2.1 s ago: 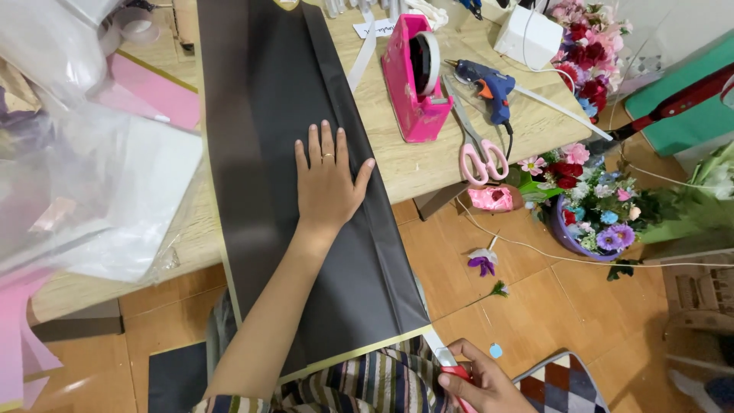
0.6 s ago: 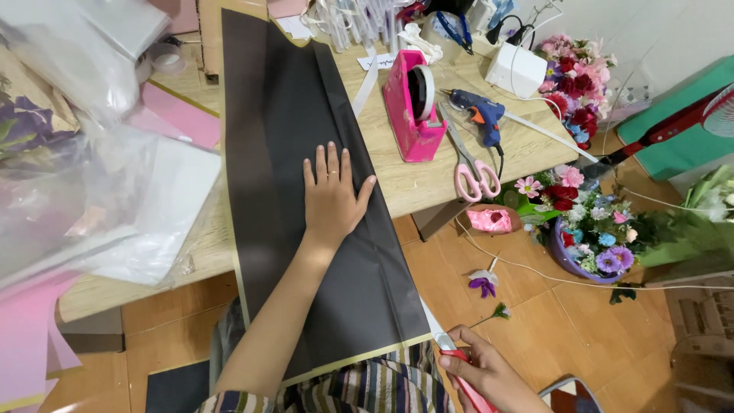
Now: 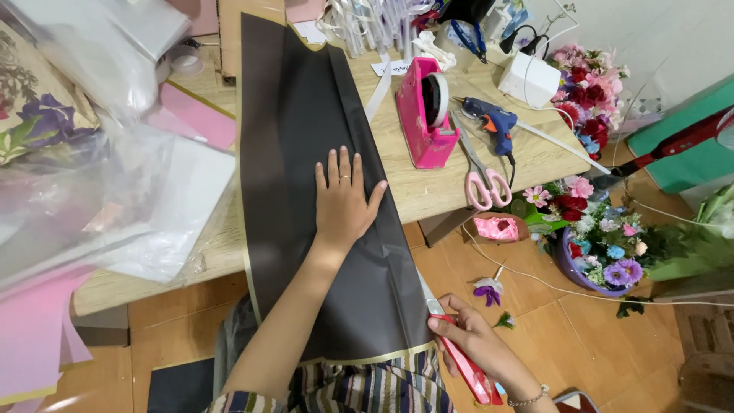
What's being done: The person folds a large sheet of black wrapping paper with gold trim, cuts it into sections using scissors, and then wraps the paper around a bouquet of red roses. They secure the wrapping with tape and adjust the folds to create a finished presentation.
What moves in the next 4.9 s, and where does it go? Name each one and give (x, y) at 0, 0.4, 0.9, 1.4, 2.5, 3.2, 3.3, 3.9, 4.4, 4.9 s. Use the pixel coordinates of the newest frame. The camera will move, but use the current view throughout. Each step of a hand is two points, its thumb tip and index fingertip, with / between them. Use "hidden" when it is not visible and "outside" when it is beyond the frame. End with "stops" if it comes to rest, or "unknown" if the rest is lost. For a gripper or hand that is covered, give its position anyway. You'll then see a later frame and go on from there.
large black wrapping sheet with gold trim: (321, 197) (317, 196) (313, 191) (311, 186) (303, 166) (303, 162) (301, 162) (299, 151) (295, 130) (292, 127)
red utility knife: (451, 341) (441, 320) (429, 281) (420, 248) (397, 181) (395, 176) (393, 172) (383, 139) (372, 99) (367, 53)
left hand: (385, 184)/(356, 155) (383, 183)/(354, 153) (380, 181)/(351, 151) (379, 179)/(351, 149) (370, 170)/(340, 145) (327, 131)/(325, 116) (327, 128)/(324, 114) (334, 119)/(308, 104) stops
right hand: (426, 320)/(435, 321) (418, 292)/(425, 294) (406, 253)/(415, 254) (397, 220)/(405, 225) (375, 149)/(381, 157) (381, 152)/(378, 155) (379, 148)/(377, 150) (369, 113)/(367, 118) (361, 69)/(355, 77) (365, 24)/(367, 25)

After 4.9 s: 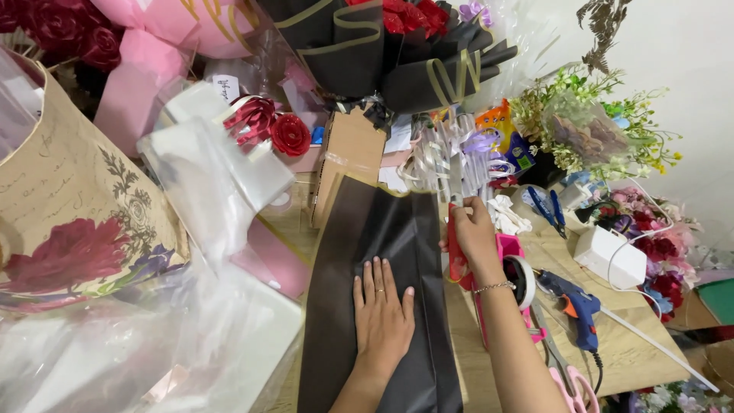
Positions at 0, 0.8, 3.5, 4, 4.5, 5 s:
large black wrapping sheet with gold trim: (369, 304) (373, 320) (236, 175) (240, 202) stops
narrow black wrapping sheet with gold trim: hidden hidden (434, 255) (434, 303) (413, 409) outside
red utility knife: (454, 235) (449, 270) hidden hidden hidden (459, 302)
left hand: (410, 289)/(385, 261) (386, 288)/(380, 261) (199, 52)/(176, 59) (396, 323)/(391, 288) outside outside
right hand: (457, 211)/(458, 210) (434, 297)/(445, 295) (439, 298)/(448, 272) (443, 324)/(445, 292) outside/(463, 397) outside

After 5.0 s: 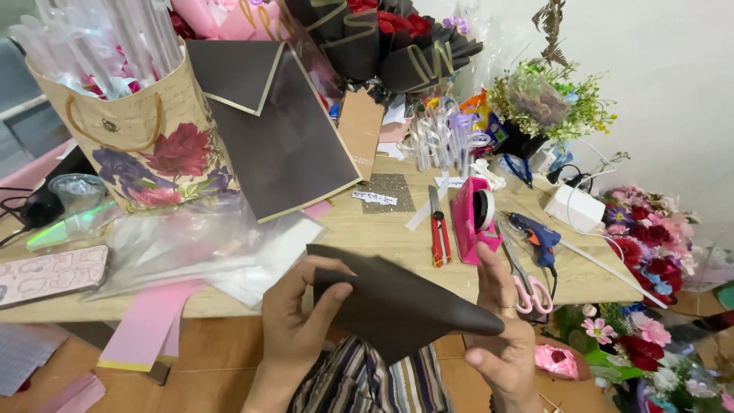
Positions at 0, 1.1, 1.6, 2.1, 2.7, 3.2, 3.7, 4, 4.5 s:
narrow black wrapping sheet with gold trim: (401, 304) (383, 263) (379, 255) (382, 252) (382, 259) (382, 262) (370, 280) (369, 274) (360, 269)
left hand: (344, 281)/(347, 277) (371, 238)/(366, 229) (343, 236)/(348, 244) (342, 236)/(347, 245) (353, 220)/(357, 223) (361, 219)/(367, 226) (351, 228)/(363, 219) (353, 206)/(360, 218) (387, 219)/(389, 211)
right hand: (468, 351)/(456, 334) (433, 223)/(432, 219) (410, 229)/(432, 210) (403, 232)/(409, 227) (406, 238)/(409, 235) (410, 234)/(415, 230) (408, 244)/(404, 235) (411, 248)/(405, 243) (418, 278)/(401, 257)

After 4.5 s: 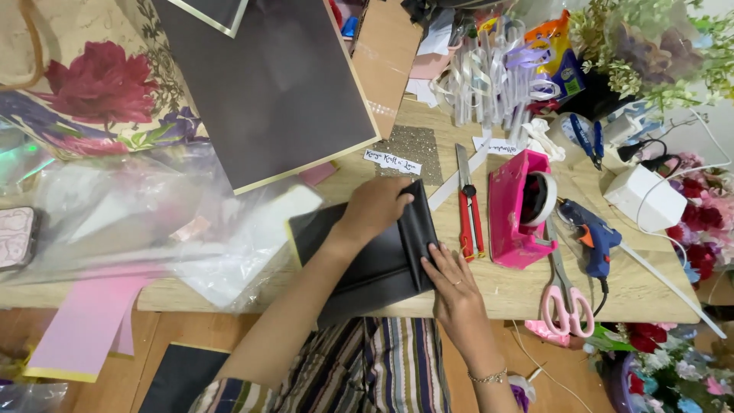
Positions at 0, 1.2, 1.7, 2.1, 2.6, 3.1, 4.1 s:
narrow black wrapping sheet with gold trim: (367, 258) (392, 255) (409, 261) (412, 261) (415, 265) (411, 260) (416, 267)
left hand: (409, 195)/(412, 182) (423, 249)/(425, 223) (433, 257)/(433, 230) (436, 261)/(438, 234) (446, 268)/(449, 239) (439, 261)/(452, 240) (433, 270)/(419, 221)
right hand: (439, 283)/(422, 258) (459, 289)/(460, 258) (476, 286)/(486, 272) (473, 288)/(485, 271) (481, 297)/(494, 273) (480, 301)/(480, 269) (479, 301)/(490, 275)

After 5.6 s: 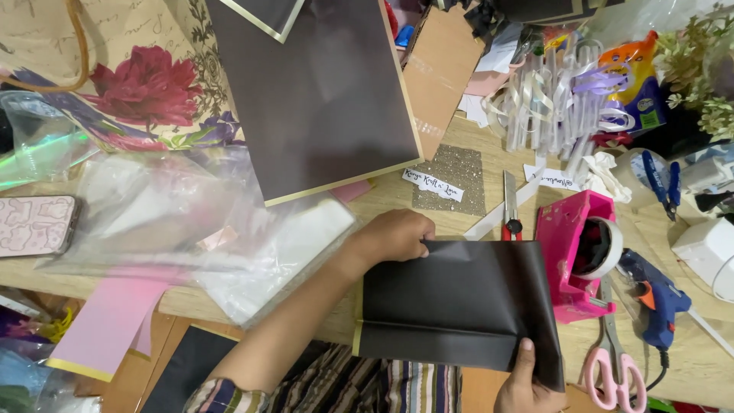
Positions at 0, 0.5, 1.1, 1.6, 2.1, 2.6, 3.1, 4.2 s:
narrow black wrapping sheet with gold trim: (456, 305) (448, 306) (448, 300) (435, 301) (426, 300) (424, 303) (427, 304) (433, 301)
left hand: (423, 255)/(425, 245) (408, 244)/(421, 245) (423, 248)/(429, 238) (434, 263)/(453, 252) (455, 293)/(459, 281) (479, 306)/(482, 278) (479, 307)/(485, 278) (489, 305)/(482, 274)
right hand: (530, 341)/(541, 338) (519, 340)/(531, 334) (516, 339)/(528, 330) (514, 339)/(520, 322) (502, 371)/(482, 315) (505, 368)/(485, 318) (499, 366)/(485, 333) (477, 346)/(491, 319)

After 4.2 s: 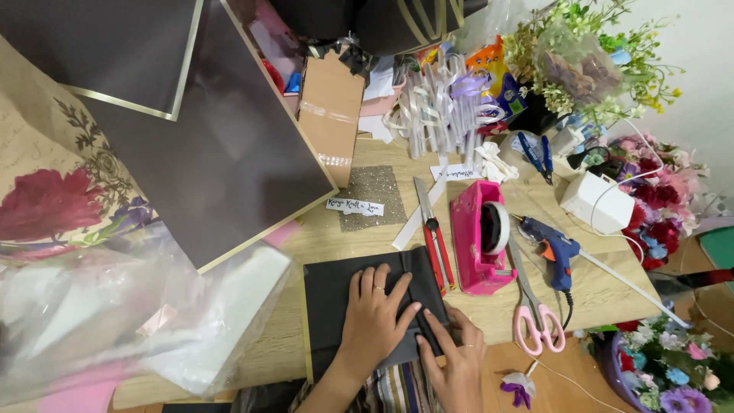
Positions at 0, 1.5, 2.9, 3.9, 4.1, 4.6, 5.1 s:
narrow black wrapping sheet with gold trim: (374, 312) (371, 309) (376, 126) (398, 159) (404, 208) (363, 319) (359, 321)
left hand: (418, 302)/(407, 276) (425, 301)/(408, 266) (353, 178)/(351, 183) (356, 218)/(359, 217) (352, 264)/(357, 266) (290, 344)/(298, 348) (297, 326)/(292, 349)
right hand: (420, 339)/(425, 312) (439, 322)/(447, 325) (406, 90)/(414, 81) (442, 126)/(448, 119) (459, 181)/(467, 170) (426, 313)/(447, 296) (415, 327)/(437, 312)

